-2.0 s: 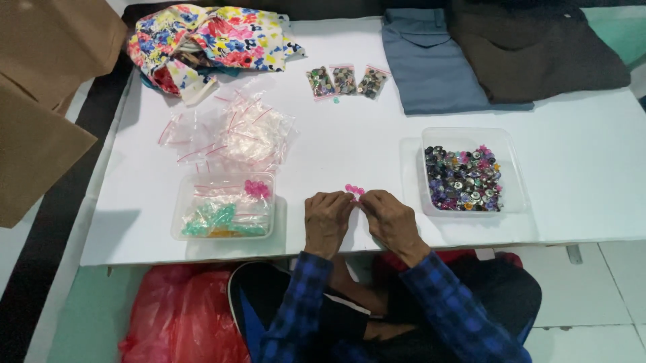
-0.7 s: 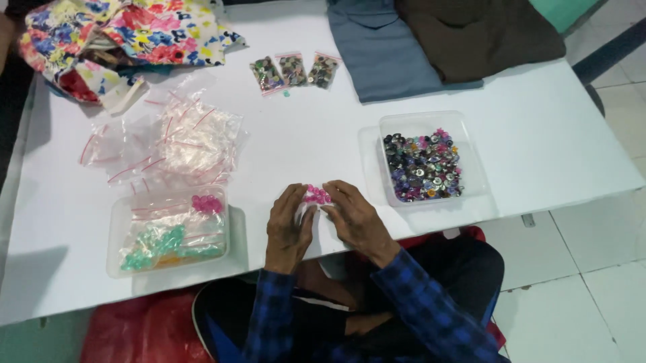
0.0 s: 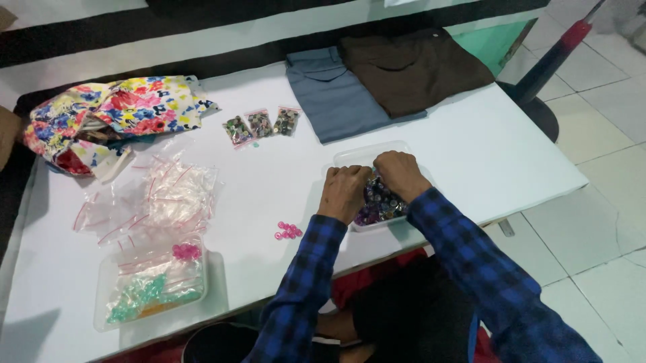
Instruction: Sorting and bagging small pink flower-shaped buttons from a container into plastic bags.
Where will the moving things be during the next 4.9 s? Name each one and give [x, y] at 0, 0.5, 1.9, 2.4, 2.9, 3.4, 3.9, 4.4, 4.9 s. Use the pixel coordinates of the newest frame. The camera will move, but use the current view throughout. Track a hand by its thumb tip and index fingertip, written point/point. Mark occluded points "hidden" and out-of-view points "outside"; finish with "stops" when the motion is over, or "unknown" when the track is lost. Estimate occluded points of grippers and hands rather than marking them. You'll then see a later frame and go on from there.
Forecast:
left hand: [359, 184]/[368, 177] [358, 182]/[365, 175] [366, 181]/[364, 169] [365, 181]/[366, 174] [277, 248]/[274, 243] [280, 245]/[275, 238] [280, 242]/[273, 229] [229, 235]/[227, 224] [222, 233]/[209, 216]
right hand: [385, 170]/[383, 170] [373, 169]/[371, 164] [370, 173]/[364, 172] [366, 177]/[358, 170] [298, 243]/[294, 238] [282, 245]/[279, 237] [281, 240]/[278, 227] [259, 220]/[254, 212] [217, 197]/[203, 192]

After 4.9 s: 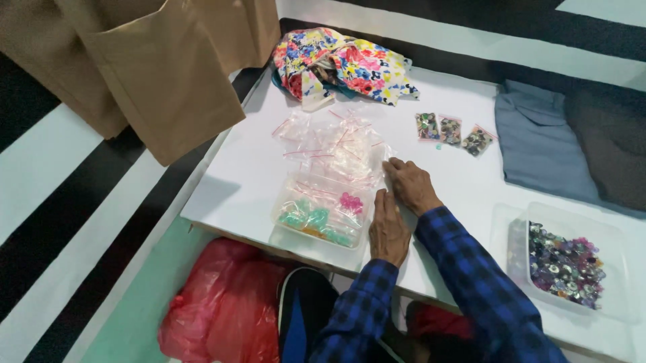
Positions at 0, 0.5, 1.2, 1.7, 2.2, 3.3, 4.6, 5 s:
small clear zip bag: [382, 157] [415, 151] [468, 225] [461, 225] [466, 225] [472, 242] [453, 236] [445, 233]
left hand: [395, 210]/[391, 190] [408, 208]/[395, 193] [454, 237]/[450, 232] [469, 249]/[475, 246] [471, 249]/[475, 247] [450, 248]/[460, 239] [442, 243]/[438, 244] [439, 244]/[432, 241]
right hand: [392, 176]/[382, 164] [433, 157]/[429, 155] [495, 224]/[485, 214] [476, 249]/[480, 235] [475, 253]/[493, 233] [498, 265]/[480, 259] [488, 252]/[487, 244] [450, 242]/[450, 237]

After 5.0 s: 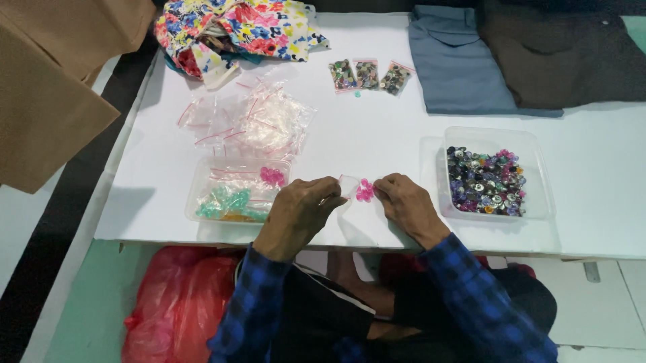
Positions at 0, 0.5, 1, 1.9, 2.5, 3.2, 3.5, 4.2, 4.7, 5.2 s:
first bunch of pink flower buttons: [365, 191] [361, 195] [364, 193] [362, 195] [362, 194] [357, 194] [359, 194] [376, 189] [355, 176] [346, 202]
left hand: [344, 200]/[337, 199] [352, 198]/[346, 197] [335, 194]/[332, 193] [346, 196]/[342, 192] [341, 193]/[336, 190] [348, 194]/[343, 192] [336, 189]/[331, 187] [342, 193]/[337, 190] [345, 191]/[341, 189] [351, 188]/[341, 188]
right hand: [375, 192]/[375, 187] [366, 190]/[355, 187] [381, 189]/[377, 181] [361, 184]/[353, 180] [366, 201]/[366, 190] [358, 180]/[352, 174] [372, 188]/[368, 177] [375, 191]/[372, 187] [358, 177]/[352, 170] [354, 188]/[353, 159]

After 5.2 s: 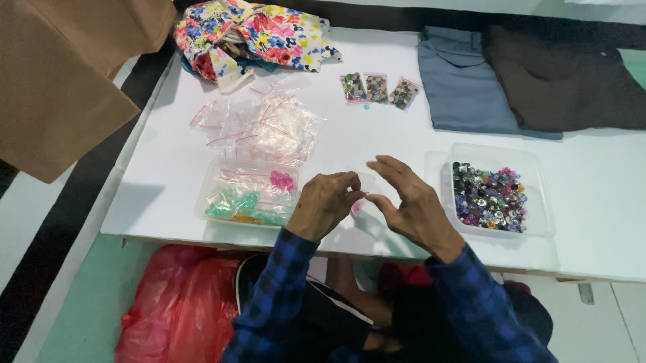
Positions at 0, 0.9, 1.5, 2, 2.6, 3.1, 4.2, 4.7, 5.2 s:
first bunch of pink flower buttons: [356, 207] [368, 221] [360, 196] [271, 179] [250, 178] [248, 181] [250, 181] stops
small clear zip bag: [360, 194] [369, 212] [351, 188] [270, 172] [246, 178] [244, 180] [245, 180] stops
left hand: [362, 193]/[352, 193] [373, 198]/[367, 197] [331, 190]/[319, 182] [261, 212]/[231, 202] [268, 207]/[254, 205] [267, 208]/[253, 201] [254, 208]/[250, 199] [251, 207]/[252, 200] [249, 219]/[250, 194]
right hand: [367, 193]/[368, 165] [379, 200]/[366, 197] [358, 200]/[356, 182] [272, 168]/[259, 158] [261, 192]/[251, 181] [265, 194]/[255, 180] [253, 176]/[252, 171] [254, 203]/[250, 192] [265, 187]/[246, 178]

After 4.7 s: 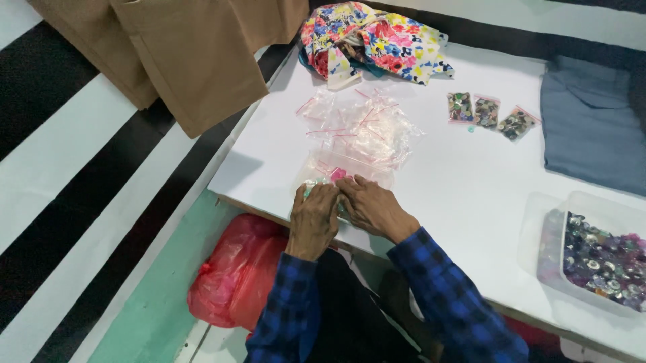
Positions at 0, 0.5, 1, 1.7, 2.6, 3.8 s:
left hand: [338, 199]/[340, 193] [331, 210]/[338, 188] [336, 211]/[342, 195] [362, 200]/[362, 193] [574, 248]/[600, 238] [578, 253]/[597, 247]
right hand: [340, 197]/[336, 185] [357, 185]/[340, 172] [366, 194]/[353, 181] [384, 181]/[376, 171] outside/[625, 242] [610, 243]/[605, 242]

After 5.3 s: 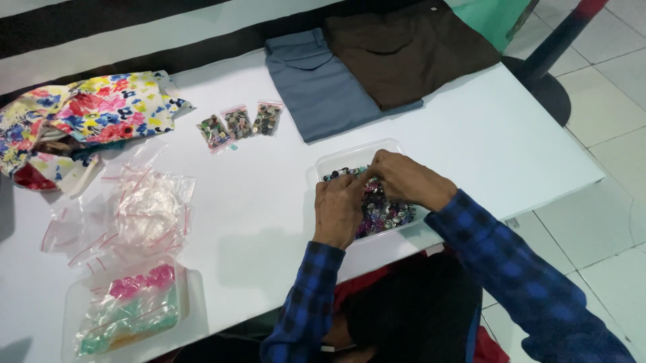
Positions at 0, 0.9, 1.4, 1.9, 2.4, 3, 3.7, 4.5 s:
second bunch of pink flower buttons: hidden hidden hidden hidden [358, 172] [256, 226] [257, 231] [259, 236]
left hand: [360, 190]/[368, 180] [358, 186]/[364, 179] [347, 197]/[351, 197] [357, 200]/[358, 197] [355, 183]/[351, 174] [256, 230]/[249, 226] [255, 238]/[249, 226] [247, 239]/[242, 225]
right hand: [381, 179]/[366, 179] [386, 175]/[379, 172] [375, 182]/[374, 179] [368, 181]/[372, 177] [363, 178]/[358, 170] [261, 228]/[257, 222] [260, 236]/[255, 218] [280, 253]/[274, 236]

